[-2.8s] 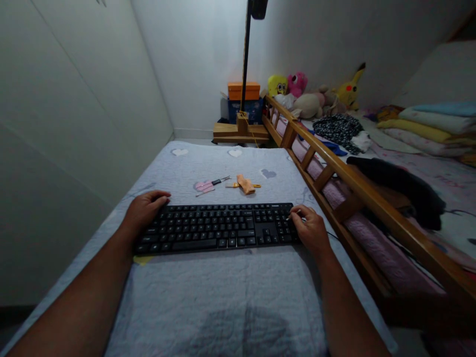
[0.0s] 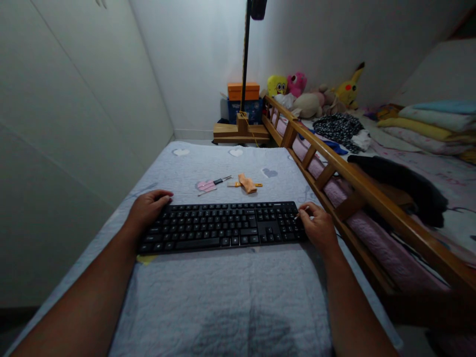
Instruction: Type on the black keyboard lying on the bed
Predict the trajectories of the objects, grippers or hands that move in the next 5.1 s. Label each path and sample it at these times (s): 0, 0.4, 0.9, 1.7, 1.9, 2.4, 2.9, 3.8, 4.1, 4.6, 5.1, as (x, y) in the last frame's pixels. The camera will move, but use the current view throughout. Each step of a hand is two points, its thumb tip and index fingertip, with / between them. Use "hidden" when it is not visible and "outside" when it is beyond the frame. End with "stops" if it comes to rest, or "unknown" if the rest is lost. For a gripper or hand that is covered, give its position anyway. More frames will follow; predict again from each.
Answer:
small cotton swab: (299, 215) (296, 213) (293, 214) stops
right hand: (301, 210)/(299, 214) (298, 211)/(296, 214) (295, 212)/(292, 214) stops

